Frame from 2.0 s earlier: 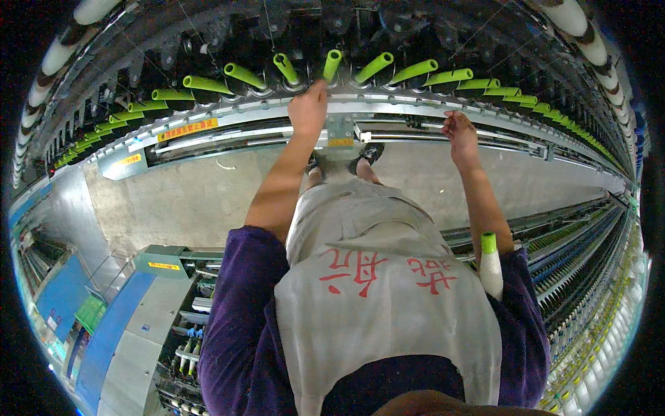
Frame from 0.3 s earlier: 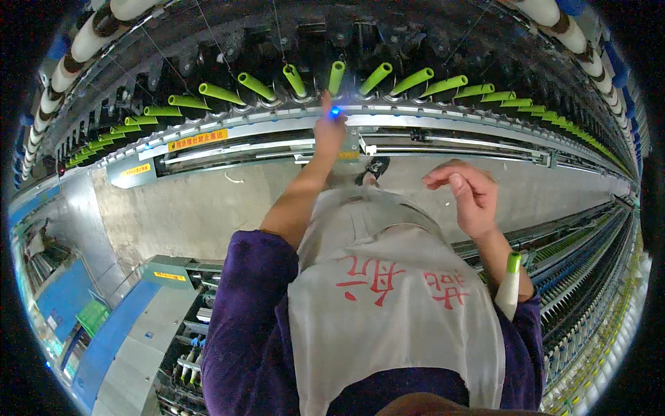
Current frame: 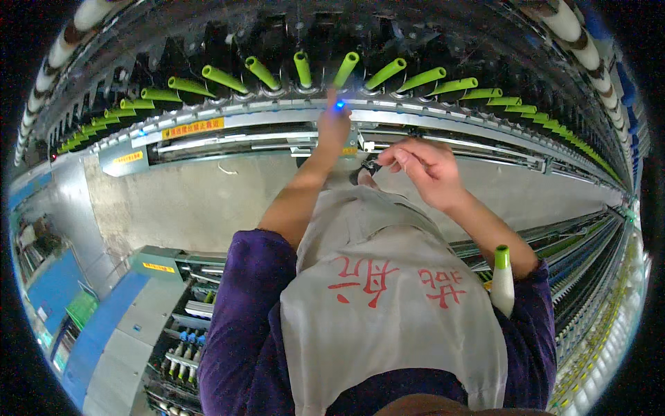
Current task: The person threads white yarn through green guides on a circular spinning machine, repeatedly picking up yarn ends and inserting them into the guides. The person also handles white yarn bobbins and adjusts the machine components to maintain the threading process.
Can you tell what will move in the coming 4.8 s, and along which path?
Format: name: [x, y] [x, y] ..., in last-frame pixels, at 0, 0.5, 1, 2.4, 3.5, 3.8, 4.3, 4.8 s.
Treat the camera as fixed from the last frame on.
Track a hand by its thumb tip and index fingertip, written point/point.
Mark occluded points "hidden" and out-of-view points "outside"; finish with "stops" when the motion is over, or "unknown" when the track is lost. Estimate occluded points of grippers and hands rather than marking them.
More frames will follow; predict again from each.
white yarn bobbin with green tube: [502, 281] [505, 279] [491, 288] [495, 277] [366, 398] [410, 400] [512, 351] [512, 280]
left hand: [344, 116]/[330, 86] [350, 108]/[334, 84] [380, 135]/[379, 123] [379, 264]/[411, 263] [409, 288]/[419, 283] [412, 294]/[419, 290] [459, 275]/[463, 269] [391, 118]/[391, 118]
right hand: [396, 156]/[386, 160] [386, 148]/[381, 127] [443, 39]/[421, 29] unknown

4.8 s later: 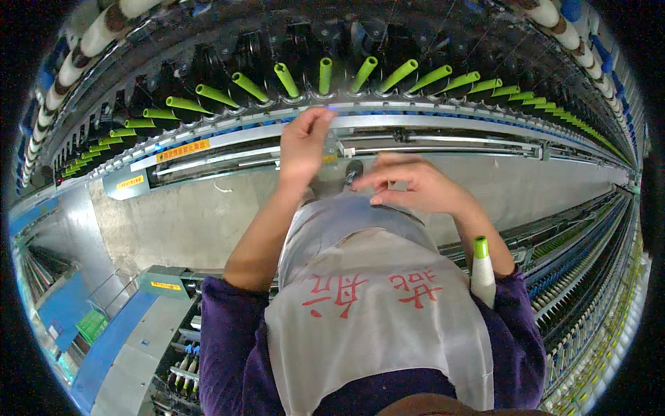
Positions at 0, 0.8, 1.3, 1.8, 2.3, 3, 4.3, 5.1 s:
white yarn bobbin with green tube: [482, 271] [488, 268] [492, 262] [483, 264] [493, 290] outside [430, 268] [223, 310]
left hand: [329, 116]/[333, 116] [314, 108]/[315, 95] [321, 120]/[320, 120] [313, 108]/[314, 101] [323, 125]/[322, 114] [265, 350]/[348, 333] [330, 294]/[330, 285] [127, 258]/[127, 253]
right hand: [382, 190]/[372, 176] [447, 110]/[434, 115] [445, 104]/[429, 108] [383, 133]/[376, 133] [559, 80]/[459, 94] [98, 360]/[135, 326] [329, 194]/[325, 192] [138, 248]/[130, 235]

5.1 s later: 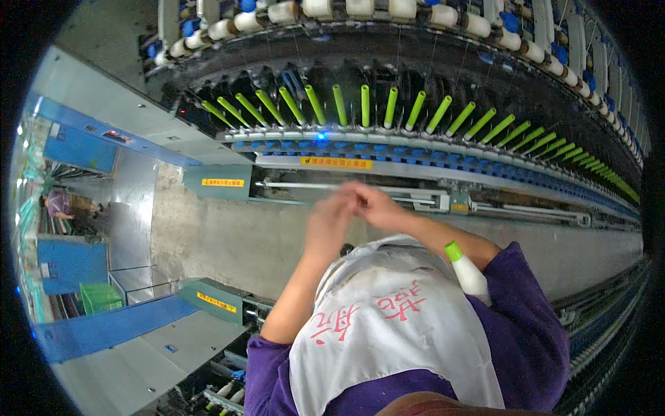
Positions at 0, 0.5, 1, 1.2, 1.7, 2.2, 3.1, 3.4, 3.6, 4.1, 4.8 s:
white yarn bobbin with green tube: [468, 274] [493, 229] [492, 261] [487, 262] [481, 231] [461, 191] [443, 185] [436, 189] [434, 192] [445, 200] [307, 131]
left hand: [350, 207]/[350, 201] [329, 158]/[328, 160] [337, 142]/[337, 134] [339, 137]/[340, 129] [342, 143]/[343, 147] [346, 129]/[341, 117] [349, 148]/[342, 129] [350, 147]/[343, 126] [352, 148]/[344, 127] [352, 142]/[344, 126] [308, 118]/[329, 110]
right hand: [348, 209]/[339, 192] [417, 126]/[408, 129] [431, 144]/[422, 148] [428, 141]/[420, 146] [424, 126]/[416, 131] [373, 149]/[372, 153] [356, 142]/[355, 143] [348, 142]/[348, 144] [347, 145]/[347, 147] [356, 135]/[359, 152] [280, 86]/[290, 96]

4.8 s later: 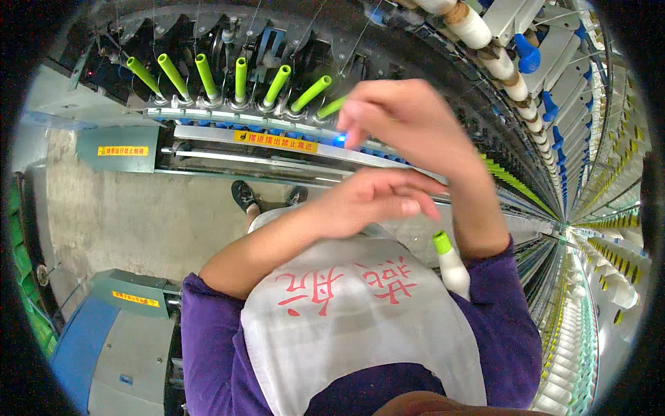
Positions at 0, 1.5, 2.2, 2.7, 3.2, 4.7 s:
white yarn bobbin with green tube: [451, 264] [442, 267] [443, 255] [450, 249] [402, 257] [380, 257]
left hand: [412, 208]/[432, 199] [385, 194]/[387, 189] [379, 191]/[380, 188] [380, 189]/[381, 186] [355, 194]/[356, 190] [314, 212]/[316, 207]
right hand: [361, 115]/[357, 130] [351, 86]/[352, 92] [328, 129]/[337, 132] [346, 130]/[350, 125] [374, 7]/outside [367, 20]/[376, 8]

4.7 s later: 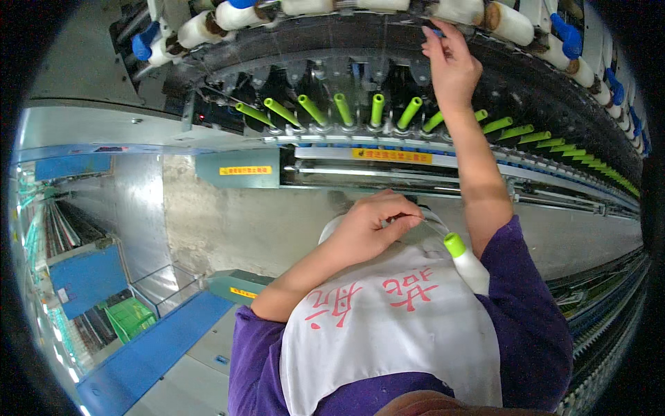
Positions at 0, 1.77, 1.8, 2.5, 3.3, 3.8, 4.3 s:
white yarn bobbin with green tube: [467, 264] [413, 233] [413, 230] [246, 195] stops
left hand: [413, 223]/[415, 218] [403, 242]/[409, 228] [403, 242]/[409, 227] [346, 197]/[348, 184] [231, 195]/[237, 184] [226, 203]/[232, 193] [229, 203]/[236, 193]
right hand: [430, 36]/[432, 23] [404, 220]/[404, 213] [407, 220]/[405, 214] [367, 144]/[358, 133] [281, 34]/[297, 24] [306, 17]/[308, 8] [293, 26]/[305, 22]

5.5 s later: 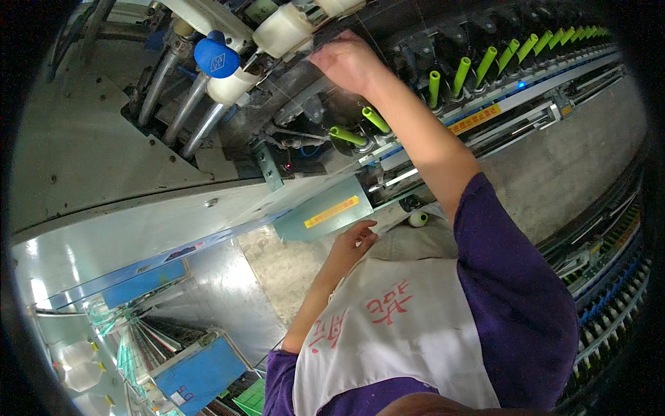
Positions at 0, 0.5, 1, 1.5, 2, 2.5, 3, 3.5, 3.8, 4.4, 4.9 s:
left hand: [375, 238]/[374, 225] [371, 239]/[370, 225] [369, 238]/[370, 225] [372, 235]/[371, 222] [374, 229]/[372, 215] [372, 219]/[370, 205] [369, 228]/[368, 215] [372, 226]/[371, 214] [362, 192]/[362, 181] [317, 58]/[313, 45] [324, 57]/[320, 42]
right hand: [317, 51]/[308, 32] [315, 50]/[305, 43] [315, 49]/[308, 41] [328, 54]/[332, 56] [446, 157]/[441, 145] [347, 59]/[335, 41] [331, 50]/[318, 38] [322, 47]/[312, 37] [316, 43]/[318, 36] [319, 39]/[326, 33] [329, 28]/[337, 25]

